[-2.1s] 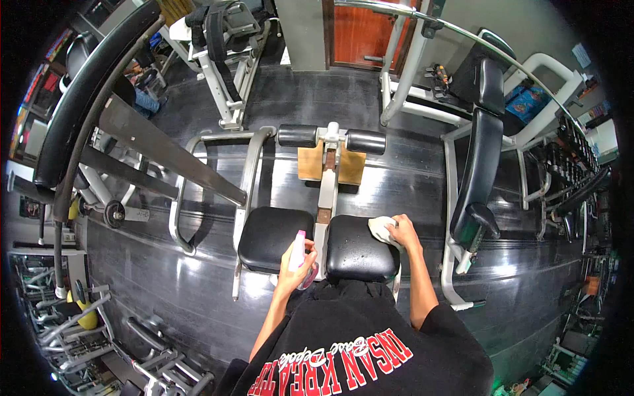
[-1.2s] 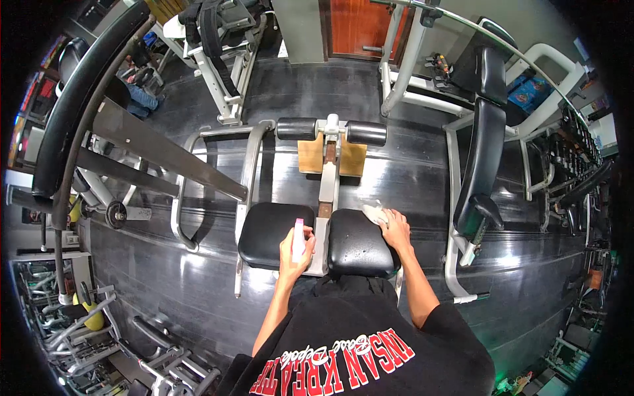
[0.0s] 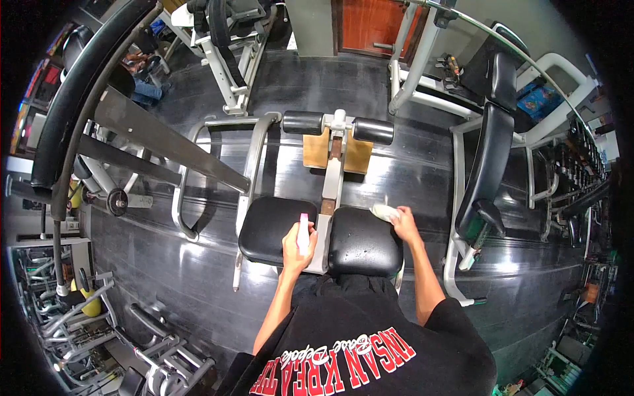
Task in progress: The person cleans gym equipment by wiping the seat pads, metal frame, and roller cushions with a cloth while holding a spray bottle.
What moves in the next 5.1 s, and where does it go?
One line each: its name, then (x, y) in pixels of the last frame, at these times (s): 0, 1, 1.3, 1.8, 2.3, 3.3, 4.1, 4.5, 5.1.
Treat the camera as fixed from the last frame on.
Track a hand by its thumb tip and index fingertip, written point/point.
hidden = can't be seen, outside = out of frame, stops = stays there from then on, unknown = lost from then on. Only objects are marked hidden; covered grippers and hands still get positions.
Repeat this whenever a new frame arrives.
off-white cleaning cloth: (385, 213) (332, 213) (381, 212) (353, 205) (333, 210) (347, 205) (395, 227) (411, 224) (407, 209)
right hand: (392, 214)/(396, 204) (339, 213)/(335, 207) (390, 213)/(387, 206) (364, 211)/(357, 203) (338, 211)/(333, 204) (350, 213)/(346, 203) (399, 221)/(400, 216) (415, 216)/(411, 214) (417, 217)/(415, 205)

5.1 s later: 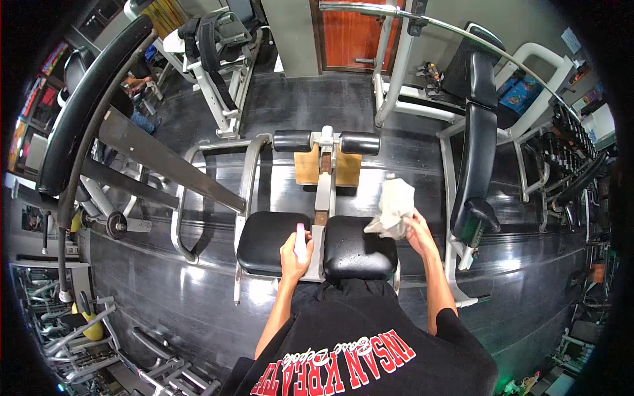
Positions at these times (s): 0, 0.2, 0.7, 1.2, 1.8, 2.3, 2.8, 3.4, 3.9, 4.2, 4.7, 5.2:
off-white cleaning cloth: (394, 208) (384, 235) (377, 232) (381, 224) (384, 228) (386, 208) (367, 214) (325, 237) (328, 220) (340, 251) (345, 225) (364, 208)
right hand: (404, 215)/(401, 204) (397, 236)/(396, 224) (380, 239)/(384, 223) (386, 223)/(385, 211) (391, 222)/(385, 213) (384, 209)/(389, 194) (372, 216)/(371, 205) (339, 236)/(326, 235) (342, 227)/(330, 219) (359, 251)/(339, 244) (359, 233)/(345, 224) (373, 215)/(362, 202)

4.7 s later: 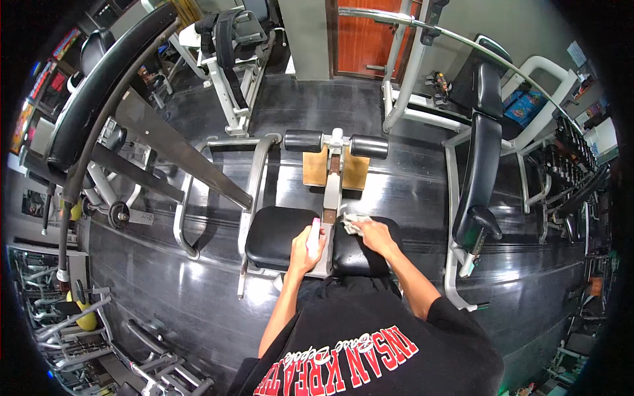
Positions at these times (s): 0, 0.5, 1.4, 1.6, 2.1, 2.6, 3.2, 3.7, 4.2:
white and pink spray bottle: (314, 242) (312, 241) (322, 243) (327, 245) (348, 247) (348, 240) (350, 239) (349, 240) (344, 242)
off-white cleaning cloth: (355, 223) (374, 207) (369, 219) (378, 235) (383, 220) (397, 254) (393, 235) (423, 228) (400, 225)
left hand: (324, 237)/(322, 227) (323, 233)/(321, 226) (334, 236)/(334, 233) (340, 239)/(339, 236) (361, 240)/(360, 234) (362, 235)/(359, 229) (363, 234)/(360, 228) (364, 236)/(361, 229) (357, 236)/(356, 230)
right hand: (368, 231)/(355, 222) (382, 214)/(372, 201) (381, 223)/(373, 215) (392, 242)/(380, 231) (394, 224)/(384, 212) (411, 261)/(400, 250) (401, 244)/(396, 232) (423, 231)/(421, 221) (399, 225)/(396, 217)

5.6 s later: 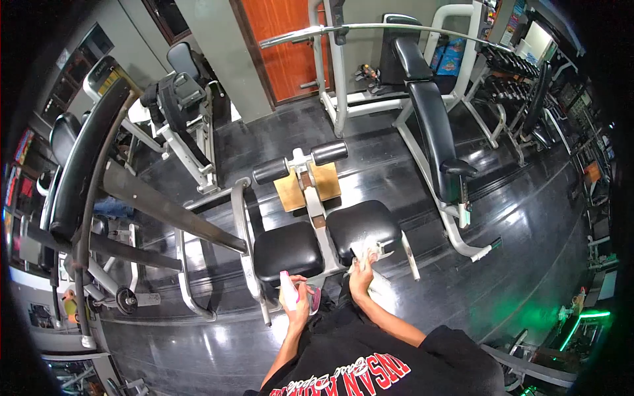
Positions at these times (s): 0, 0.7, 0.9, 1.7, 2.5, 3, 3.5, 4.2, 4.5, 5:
white and pink spray bottle: (293, 293) (303, 285) (305, 283) (316, 281) (318, 271) (324, 267) (319, 261) (318, 254) (328, 241) (343, 236)
off-white cleaning cloth: (366, 250) (351, 210) (328, 226) (385, 212) (396, 209) (364, 219) (358, 221) (350, 202) (331, 213) (319, 221)
left hand: (302, 279)/(300, 275) (312, 272)/(310, 268) (313, 269)/(310, 265) (323, 266)/(318, 263) (326, 257)/(321, 252) (332, 253)/(326, 248) (327, 246)/(323, 242) (326, 239)/(322, 236) (337, 226)/(333, 226) (348, 223)/(345, 222)
right hand: (355, 260)/(370, 246) (346, 205)/(344, 199) (337, 221)/(328, 219) (398, 214)/(388, 206) (404, 207)/(398, 202) (377, 219)/(367, 217) (370, 218)/(358, 218) (359, 199)/(355, 200) (342, 210)/(334, 209) (321, 221)/(322, 219)

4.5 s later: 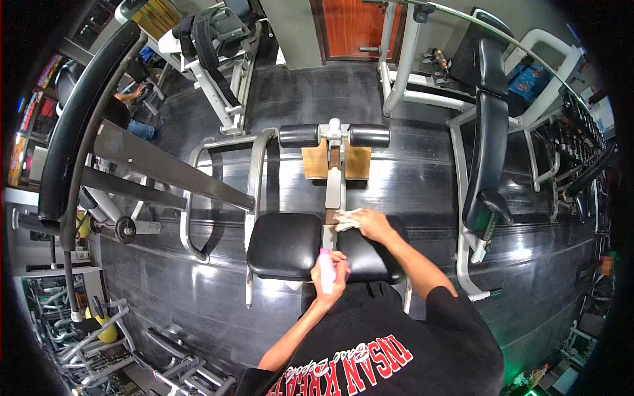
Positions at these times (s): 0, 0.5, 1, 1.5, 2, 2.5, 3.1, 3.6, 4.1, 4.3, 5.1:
white and pink spray bottle: (327, 272) (346, 268) (348, 262) (336, 265) (282, 306) (260, 325) (268, 330) (277, 336) (285, 328) (289, 330) (298, 325)
off-white cleaning cloth: (347, 220) (332, 218) (401, 218) (413, 241) (401, 272) (309, 307) (298, 299) (391, 234) (347, 255) (387, 225) (369, 209)
left hand: (342, 258)/(338, 257) (357, 253)/(354, 252) (358, 253)/(356, 248) (353, 257)/(352, 255) (294, 295)/(292, 290) (268, 316)/(260, 305) (275, 323)/(267, 311) (285, 328)/(279, 319) (295, 321)/(290, 317) (300, 322)/(297, 317) (307, 314)/(303, 310)
right hand: (360, 221)/(351, 216) (334, 221)/(336, 216) (391, 214)/(400, 217) (411, 242)/(409, 246) (390, 279)/(403, 266) (311, 303)/(309, 296) (309, 302)/(306, 287) (401, 244)/(400, 232) (360, 267)/(357, 254) (391, 228)/(391, 217) (368, 211)/(370, 206)

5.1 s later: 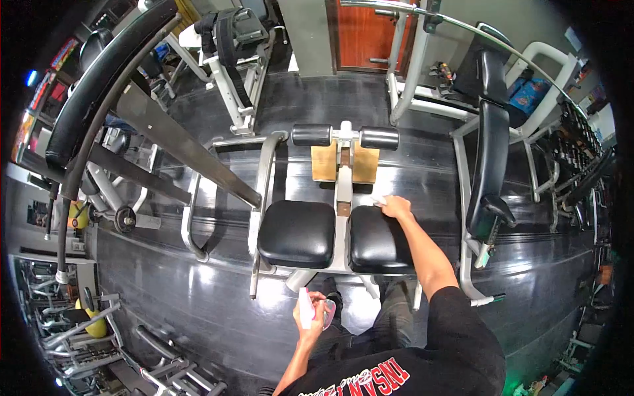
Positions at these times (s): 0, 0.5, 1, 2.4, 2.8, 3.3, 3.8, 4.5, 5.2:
white and pink spray bottle: (310, 310) (304, 315) (302, 309) (367, 247) (371, 246) (374, 254) (367, 265) (286, 297) (259, 317)
off-white cleaning cloth: (380, 201) (355, 222) (365, 272) (437, 215) (401, 209) (361, 206) (408, 206) (418, 260) (323, 293)
left hand: (321, 298)/(317, 292) (314, 303)/(310, 297) (314, 299)/(312, 293) (383, 236)/(381, 230) (383, 234)/(381, 230) (387, 241)/(380, 238) (379, 255)/(378, 252) (299, 284)/(288, 270) (266, 305)/(248, 289)
right hand: (380, 203)/(382, 199) (340, 235)/(344, 231) (373, 283)/(366, 275) (440, 218)/(440, 216) (418, 214)/(408, 208) (372, 205)/(369, 202) (407, 203)/(410, 207) (404, 264)/(412, 264) (327, 284)/(320, 283)

